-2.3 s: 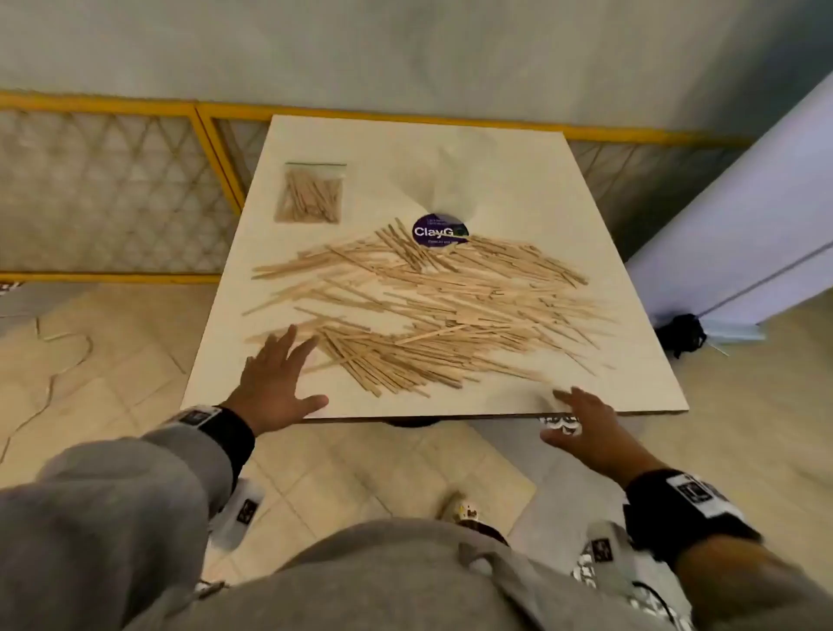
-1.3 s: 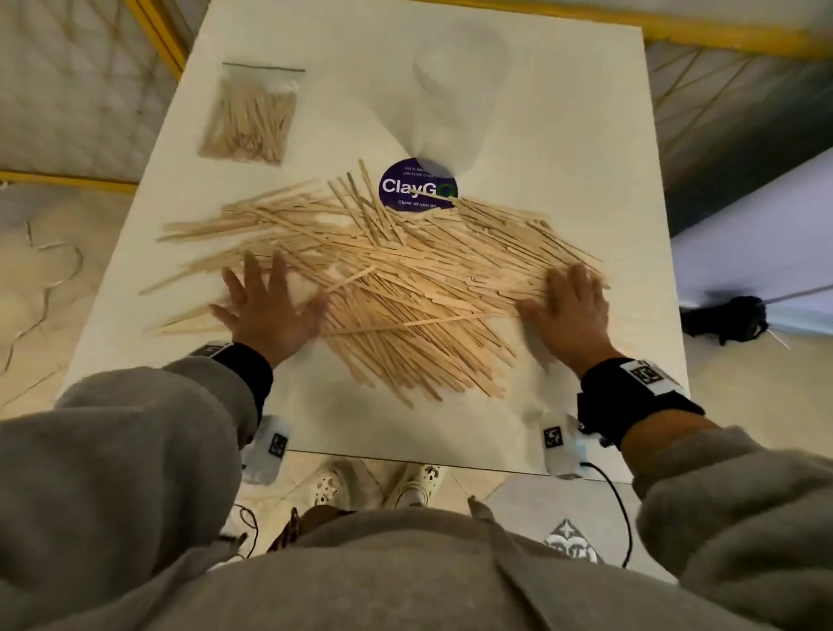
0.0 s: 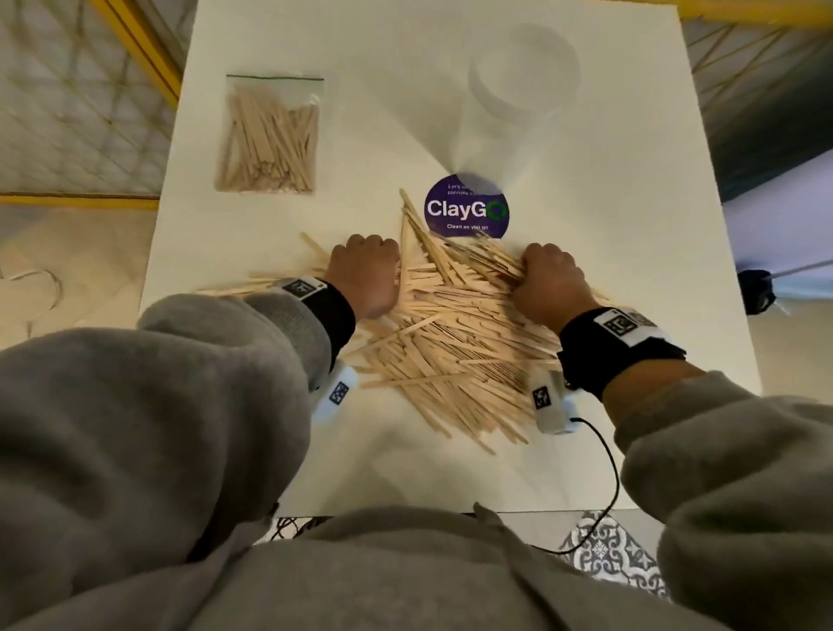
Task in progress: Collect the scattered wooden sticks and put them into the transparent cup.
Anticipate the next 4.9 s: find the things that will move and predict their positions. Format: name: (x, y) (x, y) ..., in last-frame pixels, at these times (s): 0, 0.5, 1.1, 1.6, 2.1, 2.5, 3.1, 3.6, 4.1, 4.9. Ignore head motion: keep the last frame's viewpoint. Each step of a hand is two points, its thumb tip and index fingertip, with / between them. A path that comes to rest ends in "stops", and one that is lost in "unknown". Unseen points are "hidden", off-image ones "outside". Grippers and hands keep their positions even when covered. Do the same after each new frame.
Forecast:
pile of loose wooden sticks: (456, 341) (478, 350) (478, 350) (478, 350) (478, 350) (478, 350) (478, 350) (457, 338) (447, 327) (424, 368)
bundle of wooden sticks: (501, 260) (552, 215) (527, 199) (493, 187) (561, 93) (591, 54) (476, 175) (554, 16) (505, 122) (505, 122)
left hand: (390, 280)/(389, 255) (412, 247)/(408, 247) (519, 256)/(522, 248) (576, 89)/(550, 96) (554, 231)/(535, 201) (462, 169)/(492, 180) (445, 208)/(477, 215) (306, 271)/(262, 249) (404, 358)/(373, 262) (341, 304)/(340, 279)
right hand: (518, 288)/(526, 270) (525, 252)/(536, 235) (492, 187)/(489, 189) (448, 230)/(460, 195) (508, 97)/(532, 103) (524, 57)/(541, 55) (428, 162)/(444, 162) outside (414, 197)/(429, 181) (431, 278)/(436, 266)

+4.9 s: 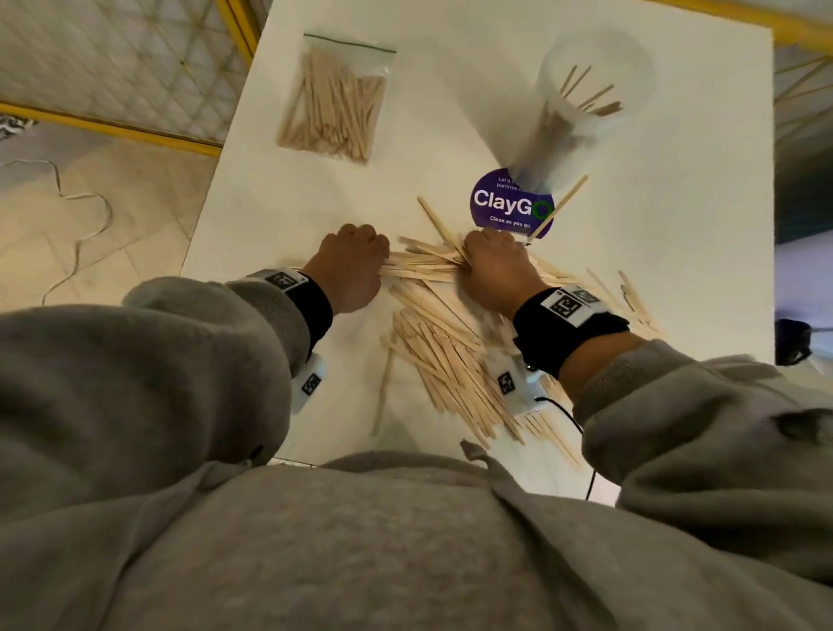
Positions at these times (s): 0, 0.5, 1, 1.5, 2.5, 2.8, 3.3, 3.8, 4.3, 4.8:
pile of loose wooden sticks: (449, 345) (472, 353) (472, 353) (472, 353) (472, 353) (472, 353) (472, 353) (508, 333) (516, 355) (530, 354)
bundle of wooden sticks: (429, 260) (447, 193) (430, 178) (491, 140) (599, 22) (501, 149) (660, 20) (592, 115) stops
left hand: (376, 274)/(379, 250) (381, 231)/(386, 234) (408, 188)/(415, 186) (469, 189)/(482, 182) (436, 171)/(466, 204) (455, 202)/(484, 205) (453, 213)/(436, 187) (472, 272)/(474, 229) (377, 387)/(401, 283) (464, 345)/(467, 253)
right hand: (466, 265)/(472, 255) (469, 208)/(477, 208) (432, 224)/(452, 212) (443, 143)/(469, 166) (522, 42)/(541, 28) (456, 132)/(471, 122) outside (528, 257)/(533, 229) (603, 301)/(632, 270) (530, 327)/(571, 262)

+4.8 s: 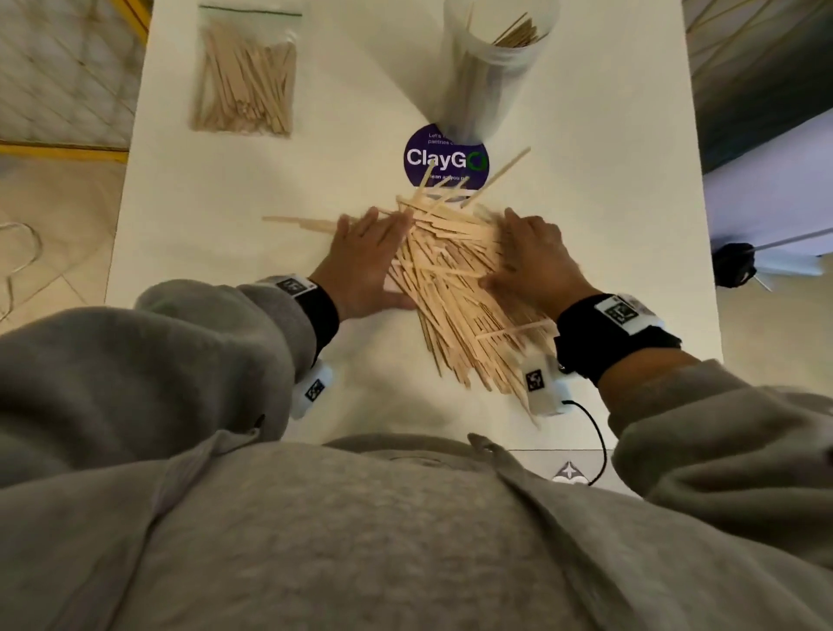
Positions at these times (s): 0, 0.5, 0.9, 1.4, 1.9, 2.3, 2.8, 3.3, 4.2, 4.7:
pile of loose wooden sticks: (458, 286) (476, 287) (434, 273) (434, 273) (434, 273) (434, 273) (434, 273) (434, 273) (434, 273) (449, 266)
bundle of wooden sticks: hidden (454, 225) (469, 186) (449, 100) (451, 87) (454, 61) outside (422, 111) outside (493, 48)
left hand: (418, 306)/(406, 214) (401, 251)/(397, 211) (361, 226)/(361, 220) (423, 165)/(424, 163) (411, 175)/(399, 153) (429, 169)/(437, 174) (336, 107)/(388, 153) (379, 170)/(411, 175) (336, 138)/(330, 152) (366, 249)/(337, 204)
right hand: (480, 278)/(510, 208) (490, 242)/(495, 227) (496, 212)/(497, 210) (404, 134)/(431, 128) (415, 75)/(424, 97) (400, 87)/(413, 78) outside (377, 50)/(391, 47) outside (504, 172)/(500, 161)

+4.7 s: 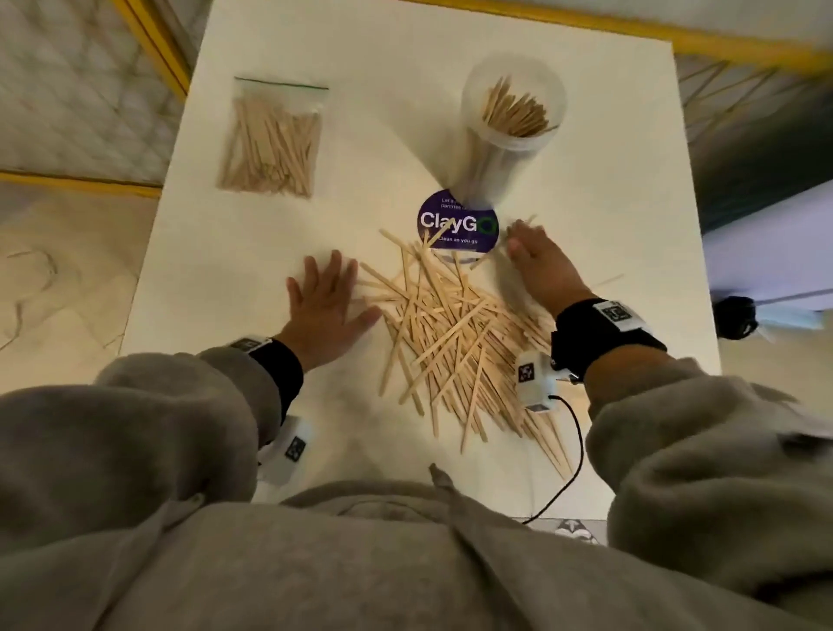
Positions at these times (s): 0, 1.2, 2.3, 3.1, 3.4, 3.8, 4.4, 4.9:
pile of loose wooden sticks: (462, 345) (500, 369) (504, 342) (439, 364) stops
bundle of wooden sticks: hidden hidden (470, 286) (458, 244) (458, 251) (453, 251) (443, 226) (447, 223)
left hand: (379, 311)/(352, 263) (399, 407)/(419, 313) (408, 305)/(414, 299) (398, 268)/(402, 257) (446, 272)/(443, 256) (437, 287)/(436, 250) (476, 232)/(432, 137) (461, 233)/(444, 157)
right hand: (514, 240)/(510, 228) (563, 364)/(637, 330) (492, 308)/(516, 298) (463, 269)/(460, 268) (420, 271)/(430, 256) (426, 254)/(426, 268) (419, 260)/(419, 250) (414, 249)/(417, 256)

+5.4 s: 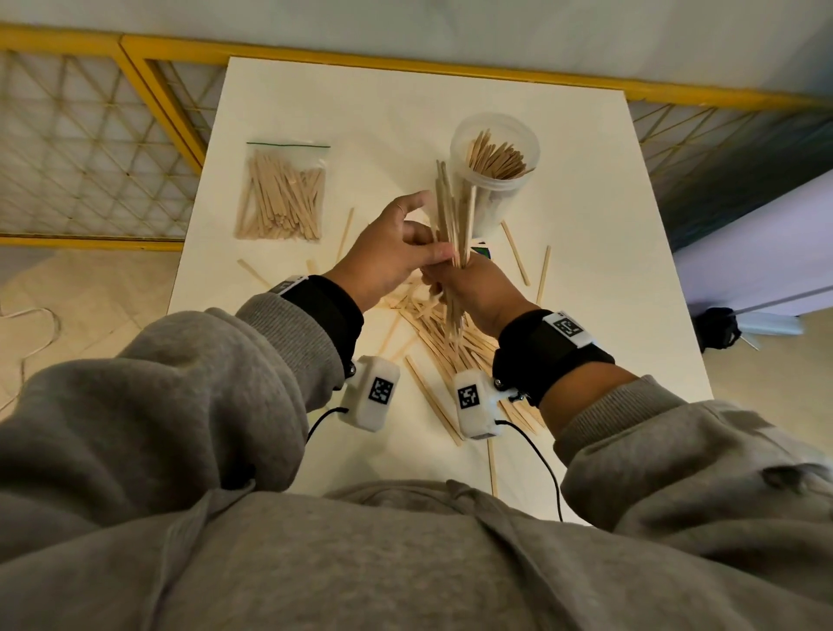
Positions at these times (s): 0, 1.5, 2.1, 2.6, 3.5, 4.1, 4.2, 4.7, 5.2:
pile of loose wooden sticks: (456, 349) (456, 349) (456, 349) (485, 301) (468, 331) (485, 345) (485, 344) (497, 361) (513, 386)
bundle of wooden sticks: (454, 247) (473, 223) (485, 175) stops
left hand: (450, 251)/(430, 204) (441, 244)/(470, 260) (307, 283)/(279, 270) (400, 330)/(377, 291) (356, 443)/(342, 357) (427, 313)/(402, 263) (406, 287)/(380, 246) (440, 352)/(417, 300) (424, 439)/(445, 338)
right hand: (424, 262)/(421, 275) (448, 198)/(452, 205) (473, 80)/(494, 79) (507, 119)/(509, 110) (472, 323)/(463, 299) (481, 328)/(475, 300) (489, 342)/(479, 318) (512, 318)/(505, 284) (512, 528)/(509, 426)

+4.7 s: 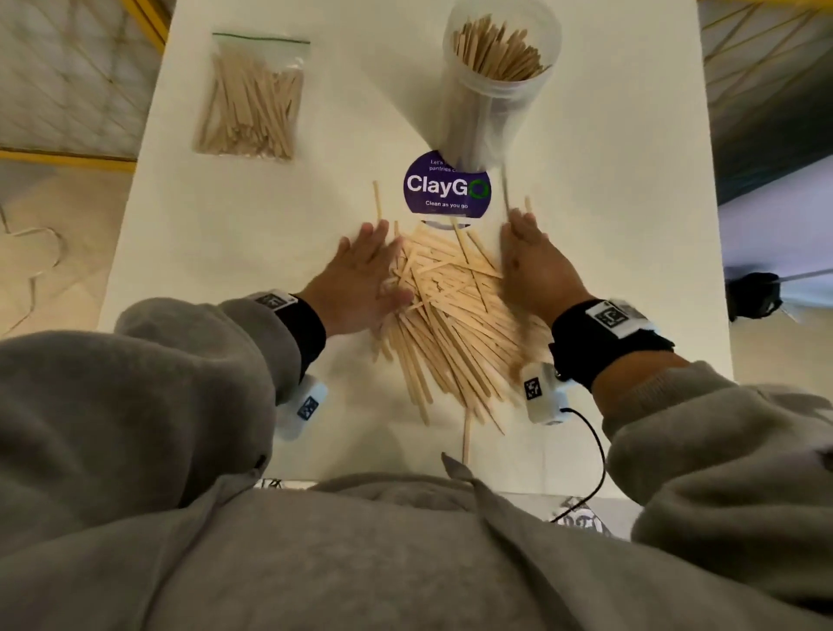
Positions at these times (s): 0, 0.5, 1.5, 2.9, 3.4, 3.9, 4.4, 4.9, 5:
pile of loose wooden sticks: (449, 312) (465, 328) (457, 280) (433, 277) stops
bundle of wooden sticks: hidden hidden (458, 259) (466, 176) (457, 185) (458, 158) outside (529, 69) outside
left hand: (416, 298)/(399, 238) (390, 392)/(425, 283) (415, 278)/(417, 241) (438, 241)/(437, 211) (469, 180)/(413, 95) (481, 38)/outside (397, 128)/(441, 165) (448, 153)/(479, 187) (439, 150)/(457, 181)
right hand: (509, 265)/(506, 225) (477, 491)/(487, 386) (483, 278)/(495, 255) (430, 160)/(434, 172) (433, 195)/(425, 191) (419, 181)/(437, 186) outside (477, 37)/(494, 51) outside

